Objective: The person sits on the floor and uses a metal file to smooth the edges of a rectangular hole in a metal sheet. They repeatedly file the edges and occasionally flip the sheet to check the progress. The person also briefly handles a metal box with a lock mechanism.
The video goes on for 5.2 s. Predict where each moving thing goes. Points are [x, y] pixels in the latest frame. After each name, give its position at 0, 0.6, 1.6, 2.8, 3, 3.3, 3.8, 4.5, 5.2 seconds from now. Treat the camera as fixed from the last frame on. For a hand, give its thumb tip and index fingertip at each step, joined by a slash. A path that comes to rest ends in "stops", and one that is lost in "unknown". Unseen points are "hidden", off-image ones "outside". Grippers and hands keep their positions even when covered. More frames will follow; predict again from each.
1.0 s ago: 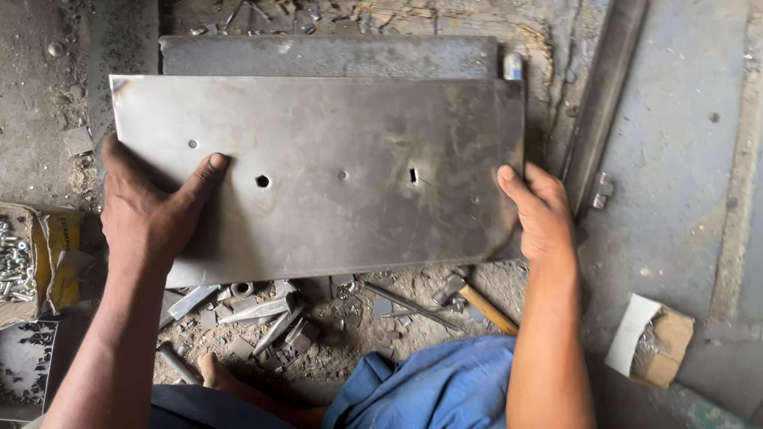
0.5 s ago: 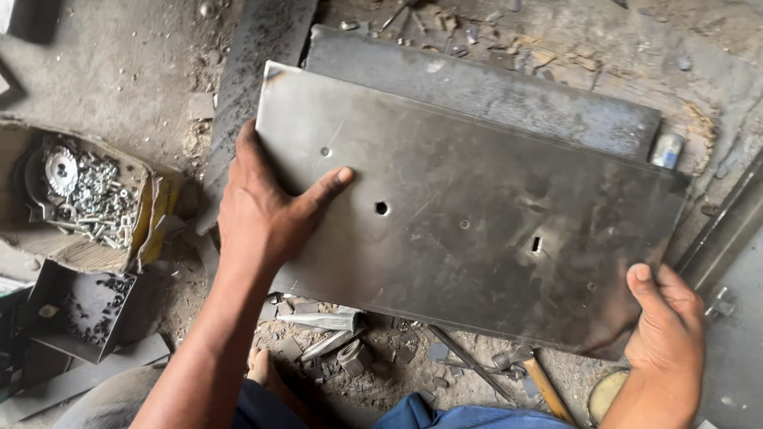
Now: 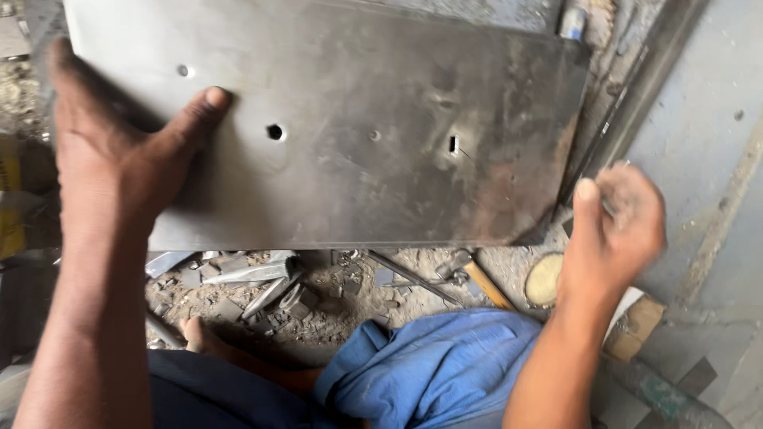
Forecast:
steel sheet panel with punched holes: [334, 125] [344, 147] [344, 147] [344, 147] [344, 147] [344, 147] [344, 147] [368, 144] [359, 153]
long metal file: [411, 276] [403, 287] [562, 147] [478, 148] [528, 161] [421, 298] [388, 316] [409, 303] [409, 303]
left hand: [216, 117]/[61, 41] [339, 181]/[262, 80] [424, 248]/[397, 146] [424, 249]/[396, 149] [424, 250]/[396, 149] [425, 247]/[397, 146] [424, 251]/[396, 148] [415, 243]/[389, 147] [431, 252]/[404, 151]
right hand: [569, 190]/[587, 175] [417, 297]/[423, 288] [540, 149]/[543, 135] [473, 154]/[479, 133] [512, 163]/[515, 139] [473, 302]/[460, 294] [438, 328]/[426, 319] [550, 228]/[558, 192] [516, 260]/[543, 197]

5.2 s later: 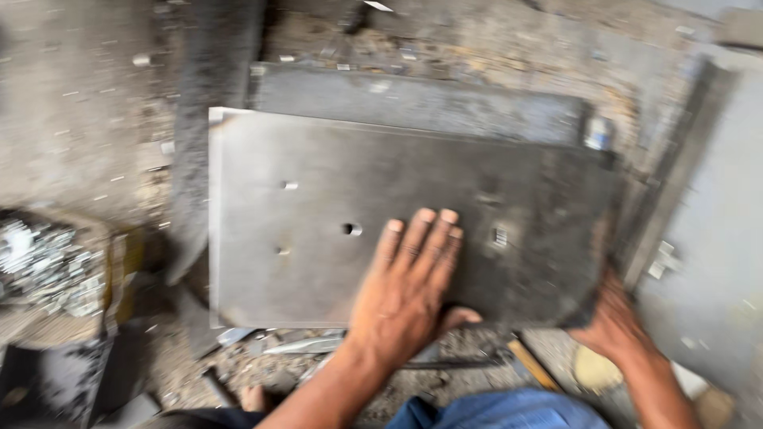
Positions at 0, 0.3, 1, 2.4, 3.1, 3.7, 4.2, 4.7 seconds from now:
steel sheet panel with punched holes: [411, 226] [395, 233] [399, 216] [366, 175] [367, 178] [381, 184] [393, 191] [414, 190]
left hand: [479, 316]/[453, 228] [485, 337]/[455, 234] [492, 348]/[464, 238] [443, 278]/[495, 258] [455, 286]/[502, 266] [465, 294]/[522, 276] [458, 289]/[511, 268] [465, 299]/[508, 272]
right hand: [558, 325]/[579, 264] [538, 318]/[577, 253] [513, 285]/[523, 250] [531, 220]/[504, 211] [498, 246]/[525, 204] [503, 267]/[542, 204] [517, 286]/[569, 216] [622, 275]/[579, 247]

